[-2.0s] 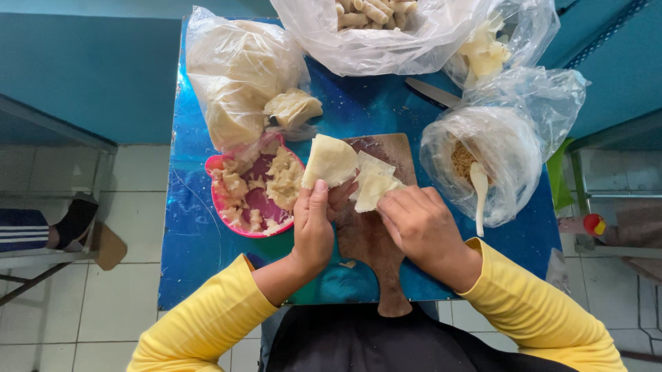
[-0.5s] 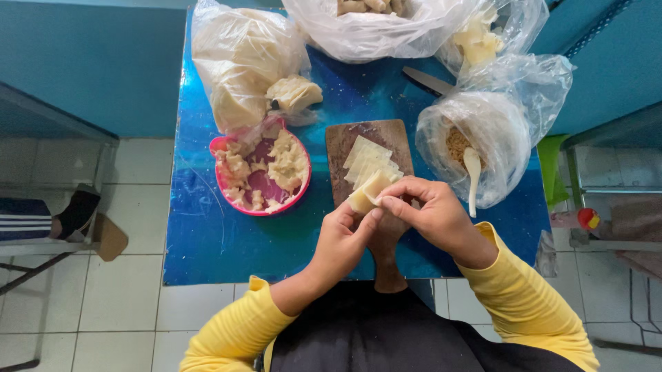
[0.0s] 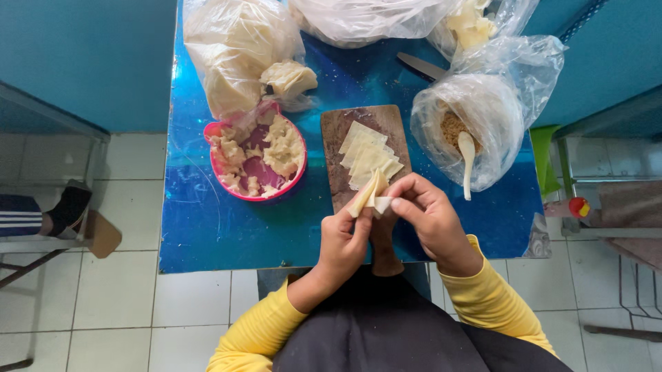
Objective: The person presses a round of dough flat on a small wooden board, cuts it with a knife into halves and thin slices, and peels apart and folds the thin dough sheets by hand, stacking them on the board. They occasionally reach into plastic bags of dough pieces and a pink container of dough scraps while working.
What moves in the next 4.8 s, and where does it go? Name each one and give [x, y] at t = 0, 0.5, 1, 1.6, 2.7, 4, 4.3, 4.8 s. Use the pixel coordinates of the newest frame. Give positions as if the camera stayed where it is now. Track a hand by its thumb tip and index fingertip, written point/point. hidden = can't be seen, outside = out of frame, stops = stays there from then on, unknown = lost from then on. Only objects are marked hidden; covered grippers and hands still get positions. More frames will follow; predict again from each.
stack of thin dough sheets: [365, 194] [357, 196] [350, 197] [326, 191] [331, 191] [355, 197] [346, 200] [325, 192]
thin dough sheet: [382, 205] [378, 194] [389, 187] [376, 176] [381, 183] hidden hidden hidden
thin dough sheet: hidden hidden hidden hidden [422, 176] [385, 182] hidden hidden
left hand: [368, 211]/[371, 187] [369, 215]/[363, 188] [356, 208]/[357, 191] [318, 210]/[322, 190] [316, 214]/[329, 190] [351, 217]/[364, 209] [338, 211]/[350, 193] [313, 212]/[321, 189]
right hand: [395, 201]/[393, 196] [392, 203]/[393, 187] [411, 187]/[409, 169] [383, 194]/[374, 180] [436, 172]/[435, 168] [373, 211]/[373, 205] [414, 186]/[407, 182] [383, 211]/[383, 201]

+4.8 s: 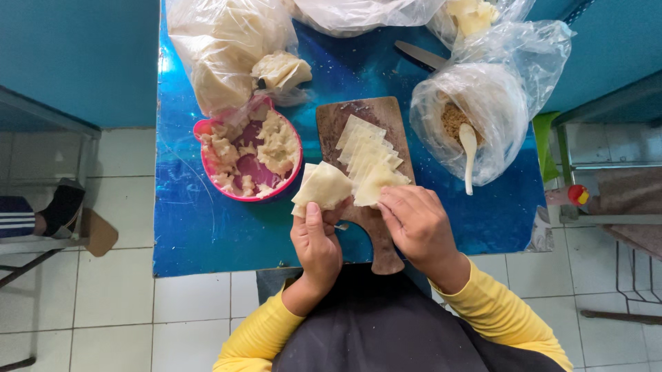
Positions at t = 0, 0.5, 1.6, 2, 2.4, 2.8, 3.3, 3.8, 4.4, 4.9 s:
stack of thin dough sheets: [323, 187] [338, 189] [330, 196] [377, 218] [375, 218] [375, 218] [376, 223] stops
thin dough sheet: [379, 187] [379, 199] [375, 201] [375, 193] hidden hidden hidden hidden hidden hidden
pink plastic bowl of dough paste: [250, 154] [250, 154] [250, 154] [250, 154] [250, 154] [250, 154] [262, 151] [280, 169] stops
left hand: [311, 208]/[318, 184] [323, 209]/[340, 192] [322, 207]/[324, 191] [374, 224]/[377, 211] [370, 223]/[356, 228] [353, 224]/[339, 227] [232, 174]/[204, 157] [285, 216]/[224, 187] [286, 211]/[228, 182] [286, 212]/[228, 182]
right hand: [382, 206]/[383, 195] [373, 221]/[378, 206] [373, 225]/[379, 210] [390, 211]/[396, 186] [382, 204]/[387, 173] [378, 204]/[379, 170] [330, 188]/[298, 152] [300, 230]/[276, 178] [288, 224]/[294, 207] [313, 231]/[307, 209]

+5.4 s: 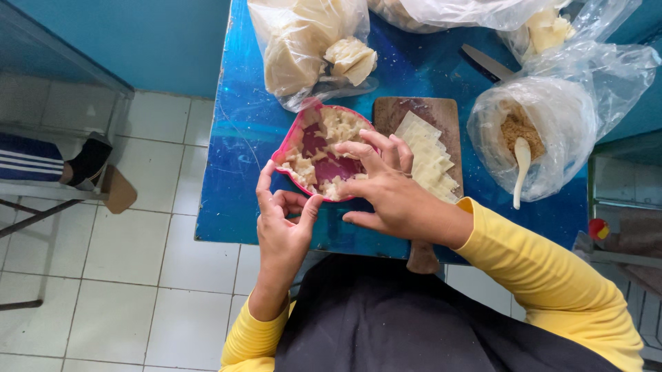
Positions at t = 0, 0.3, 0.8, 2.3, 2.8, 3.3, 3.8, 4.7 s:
left hand: [321, 197]/[269, 159] [320, 197]/[268, 160] [317, 197]/[277, 161] [316, 195]/[275, 160] [375, 224]/[369, 209] [419, 290]/[411, 272] [402, 220]/[397, 184] [393, 222]/[389, 180]
right hand: [349, 225]/[341, 200] [353, 222]/[348, 193] [348, 222]/[345, 191] [352, 225]/[346, 199] [470, 212]/[438, 186] [456, 216]/[469, 165] [438, 187]/[447, 140] [441, 222]/[410, 198]

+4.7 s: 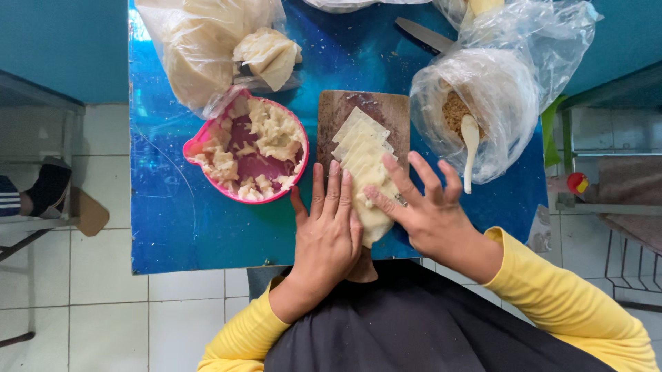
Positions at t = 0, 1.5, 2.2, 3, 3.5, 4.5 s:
right hand: [404, 208]/[367, 188] [407, 162]/[368, 145] [403, 127]/[367, 112] [390, 108]/[360, 94] [387, 112]/[359, 96] [404, 121]/[372, 110]

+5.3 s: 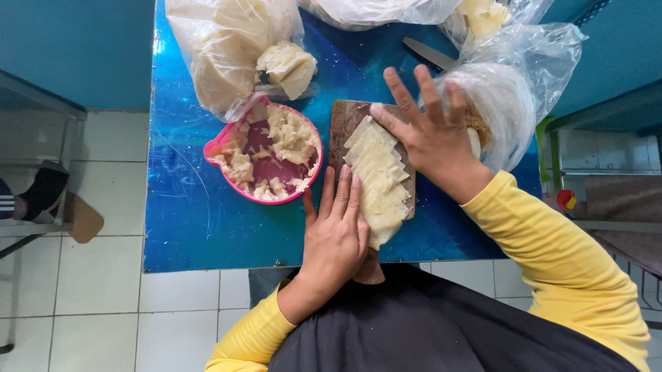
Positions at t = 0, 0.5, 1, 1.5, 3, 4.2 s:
right hand: [397, 124]/[375, 108] [400, 125]/[379, 110] [411, 187]/[372, 177] [407, 184]/[379, 165] [430, 187]/[390, 169] [413, 188]/[370, 189]

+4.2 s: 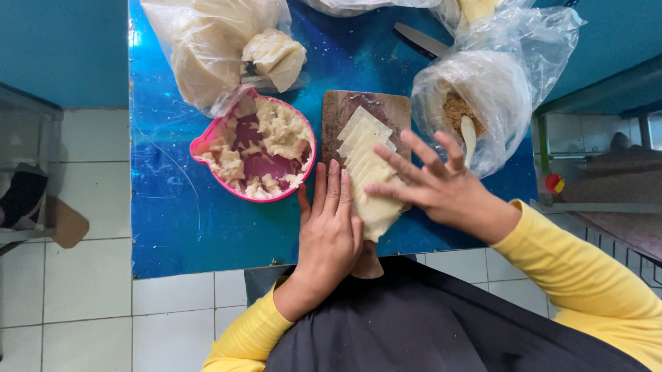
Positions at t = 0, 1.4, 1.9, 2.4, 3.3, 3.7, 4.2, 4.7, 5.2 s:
left hand: [356, 216]/[343, 171] [353, 212]/[342, 168] [351, 211]/[340, 166] [349, 208]/[338, 164] [340, 184]/[328, 144] [341, 181]/[329, 141] outside/[407, 357] outside [434, 186]/[431, 178]
right hand: [406, 179]/[363, 181] [403, 128]/[371, 104] [395, 124]/[361, 107] [403, 124]/[370, 109] [409, 191]/[370, 181] [397, 196]/[360, 184] [445, 186]/[446, 160] [459, 191]/[466, 169] [451, 166]/[455, 145]

